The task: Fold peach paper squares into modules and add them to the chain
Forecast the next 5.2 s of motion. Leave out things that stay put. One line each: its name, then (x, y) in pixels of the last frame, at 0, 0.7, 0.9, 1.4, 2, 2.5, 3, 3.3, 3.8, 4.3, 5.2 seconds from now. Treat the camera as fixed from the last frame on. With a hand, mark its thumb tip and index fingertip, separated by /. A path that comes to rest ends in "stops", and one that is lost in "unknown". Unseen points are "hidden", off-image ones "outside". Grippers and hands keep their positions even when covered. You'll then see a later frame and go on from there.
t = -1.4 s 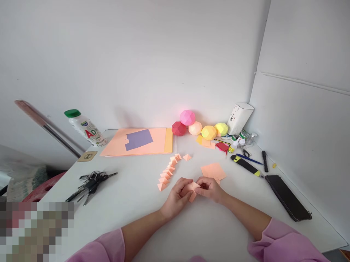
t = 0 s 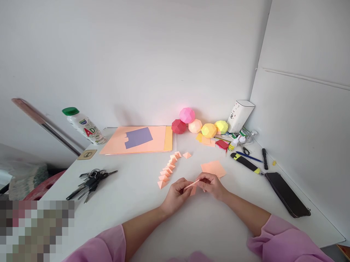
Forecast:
creased peach paper square: (192, 187) (193, 188) (193, 188) (193, 187) (193, 189) (192, 190) (192, 191) (193, 191) (193, 192) (195, 195) (194, 191)
left hand: (191, 187)/(197, 188) (191, 188)/(196, 190) (191, 188)/(196, 190) (191, 187)/(196, 190) (193, 185)/(193, 187) (191, 182)/(192, 188) (191, 183)/(193, 189) (191, 184)/(192, 190) (191, 185)/(188, 190) (191, 191)/(189, 193) (191, 188)/(188, 193)
right hand: (198, 183)/(198, 184) (198, 182)/(198, 184) (198, 182)/(199, 184) (199, 182)/(199, 184) (198, 182)/(199, 184) (196, 185)/(194, 186) (196, 185)/(195, 187) (196, 185)/(195, 187) (196, 185)/(196, 189) (197, 188)/(197, 192) (199, 187)/(201, 186)

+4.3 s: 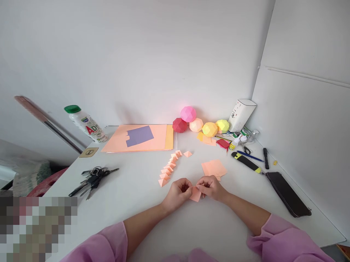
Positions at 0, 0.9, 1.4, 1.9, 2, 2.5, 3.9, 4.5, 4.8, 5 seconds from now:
creased peach paper square: (195, 194) (195, 190) (195, 188) (193, 186) (194, 186) (194, 187) (194, 188) (194, 185) stops
left hand: (192, 189)/(190, 191) (192, 187)/(189, 192) (192, 183)/(190, 189) (190, 179)/(193, 181) (190, 179)/(192, 180) (193, 182)/(190, 172) (195, 187)/(191, 185) (193, 188)/(196, 179) stops
right hand: (198, 187)/(198, 191) (199, 185)/(202, 185) (202, 176)/(199, 181) (197, 181)/(196, 179) (198, 181)/(195, 176) (198, 180)/(198, 184) (196, 185)/(201, 187) (196, 188)/(202, 190) (196, 186)/(203, 190) (197, 185)/(203, 191)

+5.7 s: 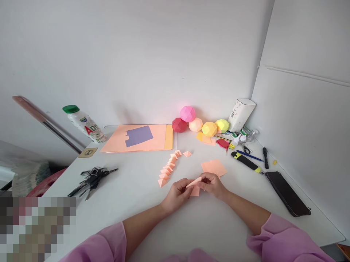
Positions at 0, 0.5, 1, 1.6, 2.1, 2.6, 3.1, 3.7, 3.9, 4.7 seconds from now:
left hand: (194, 186)/(199, 185) (193, 187)/(198, 189) (193, 188)/(197, 190) (192, 189)/(194, 193) (192, 190)/(193, 195) (193, 188)/(195, 191) (193, 183)/(195, 189) (193, 184)/(196, 191) (192, 184)/(195, 192) (188, 184)/(185, 189)

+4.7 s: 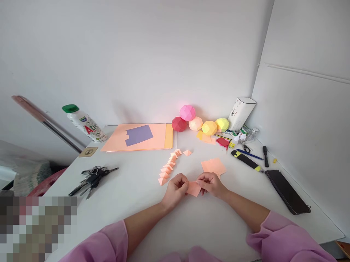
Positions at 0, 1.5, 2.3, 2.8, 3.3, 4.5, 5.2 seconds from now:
left hand: (188, 182)/(185, 187) (191, 183)/(188, 187) (193, 182)/(192, 188) (197, 189)/(196, 184) (196, 188)/(194, 188) (195, 185)/(198, 183) (193, 182)/(196, 181)

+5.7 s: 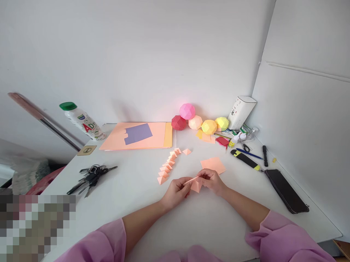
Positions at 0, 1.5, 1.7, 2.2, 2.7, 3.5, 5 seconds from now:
left hand: (192, 181)/(196, 188) (192, 181)/(197, 187) (192, 181)/(196, 187) (192, 181)/(192, 186) stops
right hand: (197, 179)/(198, 179) (199, 175)/(199, 181) (199, 175)/(197, 180) (196, 180)/(194, 181) (196, 182)/(190, 182) (196, 181)/(192, 179) (196, 183)/(193, 187)

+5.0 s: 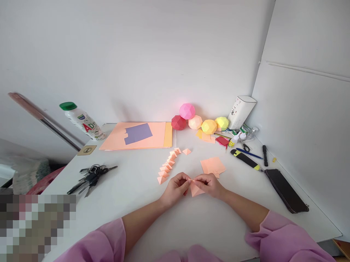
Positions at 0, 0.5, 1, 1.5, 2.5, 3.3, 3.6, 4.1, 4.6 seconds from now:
left hand: (192, 179)/(190, 185) (189, 177)/(186, 182) (192, 182)/(189, 185) (190, 182)/(187, 185) (189, 183)/(187, 185) (191, 183)/(188, 186) (192, 184)/(190, 188) (187, 179)/(184, 183) (184, 172)/(183, 180)
right hand: (195, 182)/(193, 186) (195, 183)/(194, 187) (195, 184)/(193, 188) (195, 183)/(197, 187) (197, 183)/(199, 187) (195, 184)/(195, 184) (195, 184)/(196, 187) (200, 179)/(201, 181) (198, 177)/(201, 180)

